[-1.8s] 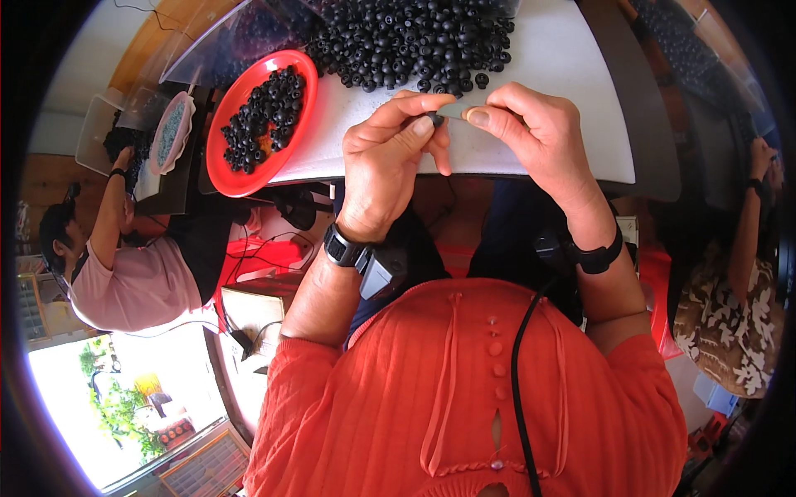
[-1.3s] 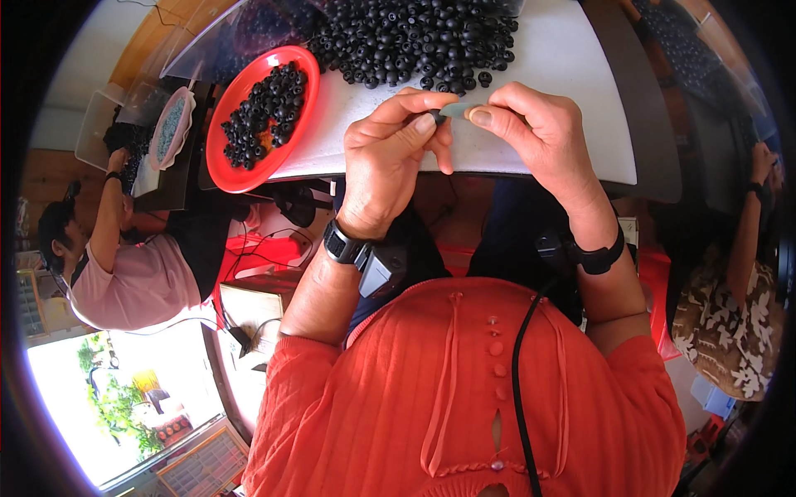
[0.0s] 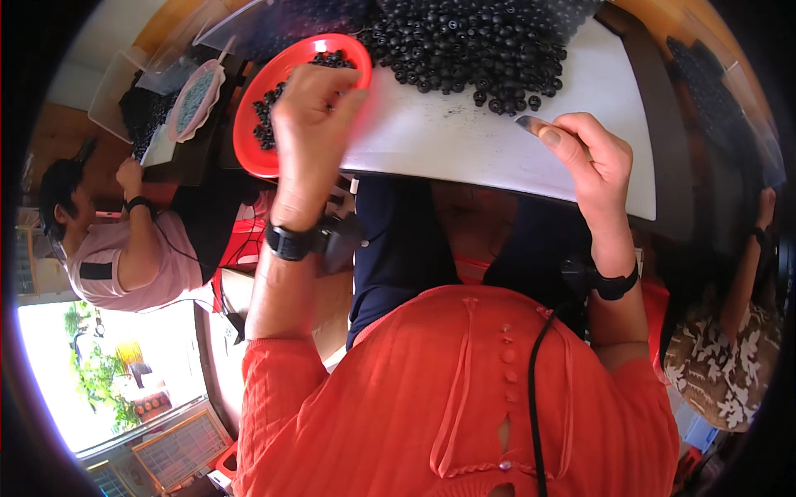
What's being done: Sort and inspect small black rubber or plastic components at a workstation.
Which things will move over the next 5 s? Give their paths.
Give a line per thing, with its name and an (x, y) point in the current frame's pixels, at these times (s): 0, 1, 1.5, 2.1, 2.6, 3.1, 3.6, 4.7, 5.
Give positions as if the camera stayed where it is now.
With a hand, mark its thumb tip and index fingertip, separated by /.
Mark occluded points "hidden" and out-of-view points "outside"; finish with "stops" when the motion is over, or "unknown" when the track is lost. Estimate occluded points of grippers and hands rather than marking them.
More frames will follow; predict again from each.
small metal trimming blade: (529, 124) (519, 126) (512, 127) (510, 127) (509, 129) (512, 128) (512, 133) (548, 111) (544, 111)
small black round component: hidden (455, 123) (495, 131) (492, 134) (491, 132) (491, 133) (496, 130) hidden hidden
left hand: (358, 96)/(356, 79) (450, 124)/(454, 110) (487, 131)/(497, 116) (480, 131)/(495, 113) (484, 133)/(501, 112) (479, 132)/(500, 112) (485, 132)/(502, 116) (488, 106)/(486, 93) (484, 105)/(484, 95)
right hand: (542, 129)/(550, 135) (536, 129)/(546, 137) (528, 132)/(546, 140) (525, 131)/(544, 141) (525, 134)/(542, 141) (528, 132)/(544, 141) (531, 137)/(544, 143) (566, 121)/(569, 126) (560, 122)/(566, 128)

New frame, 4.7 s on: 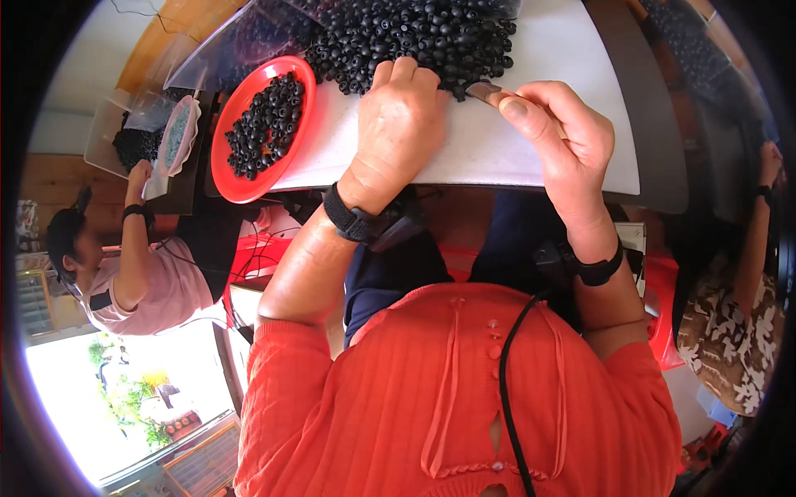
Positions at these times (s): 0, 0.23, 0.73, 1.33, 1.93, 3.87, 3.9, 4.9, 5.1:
small metal trimming blade: (483, 92) (479, 94) (457, 110) (456, 112) (455, 111) (457, 108) (454, 109) (500, 78) (504, 78)
small black round component: hidden (437, 91) (434, 115) (433, 118) (436, 119) (426, 121) (424, 121) hidden hidden
left hand: (437, 98)/(432, 86) (432, 98)/(430, 88) (425, 118)/(435, 104) (416, 122)/(432, 104) (423, 123)/(438, 100) (415, 123)/(434, 101) (413, 123)/(432, 102) (462, 103)/(446, 94) (463, 100)/(449, 91)
right hand: (503, 99)/(513, 103) (497, 101)/(509, 106) (476, 110)/(494, 116) (474, 113)/(494, 120) (474, 113)/(489, 119) (472, 114)/(490, 122) (471, 114)/(488, 121) (520, 89)/(526, 91) (525, 91)/(529, 91)

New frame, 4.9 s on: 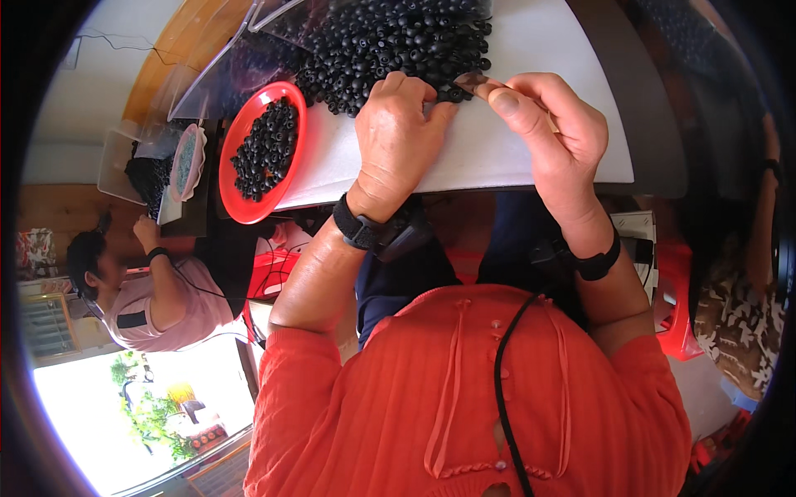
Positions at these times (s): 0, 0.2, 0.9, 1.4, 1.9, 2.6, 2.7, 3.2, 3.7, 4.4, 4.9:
small metal trimming blade: (471, 83) (476, 83) (436, 116) (440, 109) (437, 120) (436, 120) (437, 121) (435, 131) (453, 122) (463, 86) (436, 110)
small black round component: hidden hidden hidden hidden hidden hidden hidden hidden hidden (430, 102) (402, 129)
left hand: (449, 111)/(432, 103) (449, 107)/(435, 100) (410, 128)/(420, 112) (402, 131)/(418, 109) (406, 130)/(423, 105) (406, 132)/(424, 108) (406, 132)/(424, 107) (406, 130)/(423, 110) (289, 142)/(289, 121) (441, 111)/(425, 103) (407, 140)/(402, 124)
right hand: (491, 92)/(501, 92) (496, 93)/(504, 92) (452, 118)/(476, 123) (455, 113)/(478, 119) (452, 119)/(476, 125) (451, 120)/(475, 124) (451, 121)/(475, 126) (451, 130)/(477, 133) (465, 121)/(485, 123) (480, 94)/(493, 96) (453, 114)/(478, 118)

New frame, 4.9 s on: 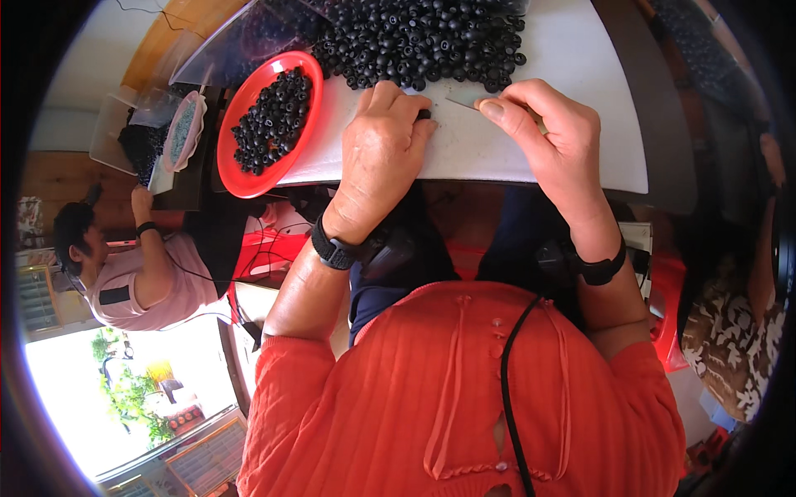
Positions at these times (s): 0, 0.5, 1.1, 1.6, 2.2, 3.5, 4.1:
small metal trimming blade: (466, 98) (462, 109) (464, 114) (459, 132) (485, 110) (470, 101) (465, 105)
small black round component: (423, 114) (444, 119) (443, 122) (441, 120) (376, 108) hidden hidden
left hand: (426, 126)/(423, 109) (438, 124)/(451, 103) (434, 124)/(452, 100) (429, 118)/(446, 97) (364, 118)/(373, 94) (408, 114)/(401, 104) (407, 133)/(404, 113)
right hand: (484, 104)/(508, 112) (477, 111)/(503, 117) (479, 117)/(504, 121) (476, 128)/(499, 129) (494, 113)/(510, 116) (488, 106)/(511, 112) (485, 107)/(510, 116)

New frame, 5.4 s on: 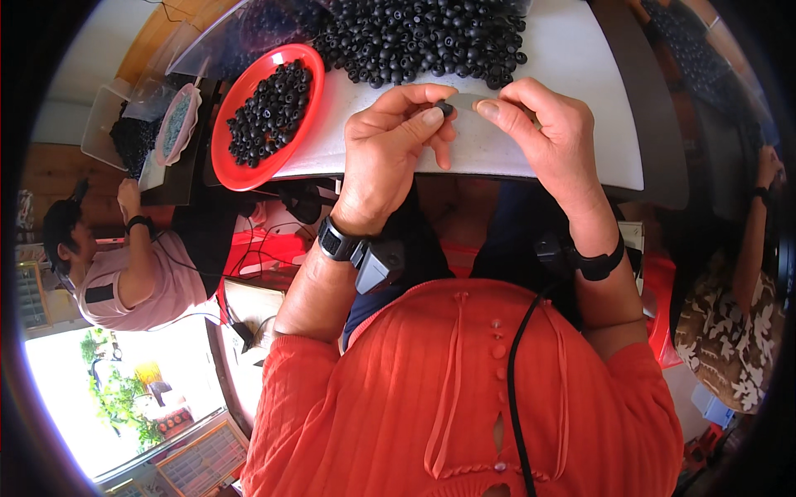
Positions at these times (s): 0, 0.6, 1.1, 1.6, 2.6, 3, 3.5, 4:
small metal trimming blade: (466, 102) (465, 105) (468, 102) (465, 110) (488, 89) (484, 91) stops
small black round component: hidden hidden hidden hidden hidden (417, 69) (424, 102) (419, 96)
left hand: (433, 111)/(447, 92) (434, 111)/(453, 92) (433, 109)/(455, 89) (439, 110)/(458, 96) (409, 73)/(404, 55) (406, 73)/(413, 58) (408, 114)/(416, 100) (420, 98)/(414, 91)
right hand: (482, 103)/(504, 112) (480, 108)/(505, 116) (484, 105)/(507, 114) (484, 111)/(503, 117) (505, 94)/(518, 101) (502, 96)/(516, 100) stops

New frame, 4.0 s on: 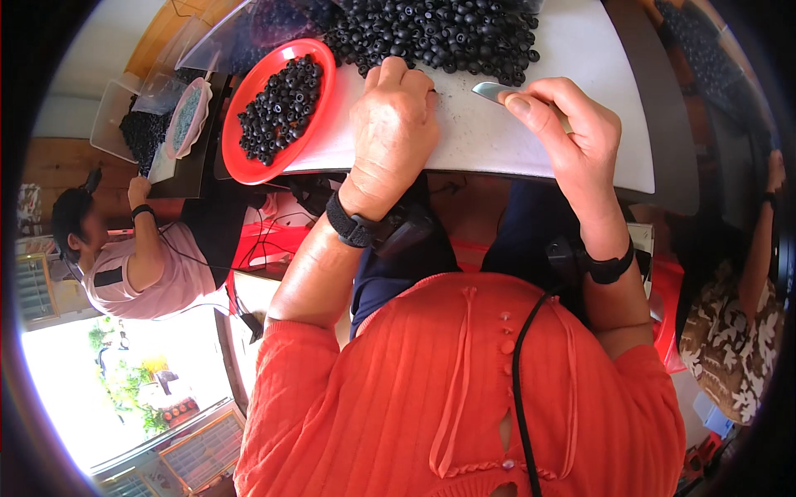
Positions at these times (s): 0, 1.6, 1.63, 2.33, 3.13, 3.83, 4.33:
small metal trimming blade: (491, 92) (476, 99) (477, 98) (477, 99) (478, 105) (492, 104) (486, 97)
small black round component: (432, 93) (460, 106) (461, 107) (456, 105) (455, 104) (450, 100) hidden
left hand: (432, 95)/(426, 88) (449, 108)/(464, 91) (449, 108)/(464, 90) (440, 105)/(464, 86) (443, 104)/(465, 90) (440, 102)/(461, 87) (394, 93)/(392, 79)
right hand: (509, 98)/(525, 105) (495, 102)/(514, 111) (494, 102)/(514, 111) (497, 103)/(516, 113) (494, 108)/(517, 116) (504, 106)/(524, 112) (503, 99)/(520, 107)

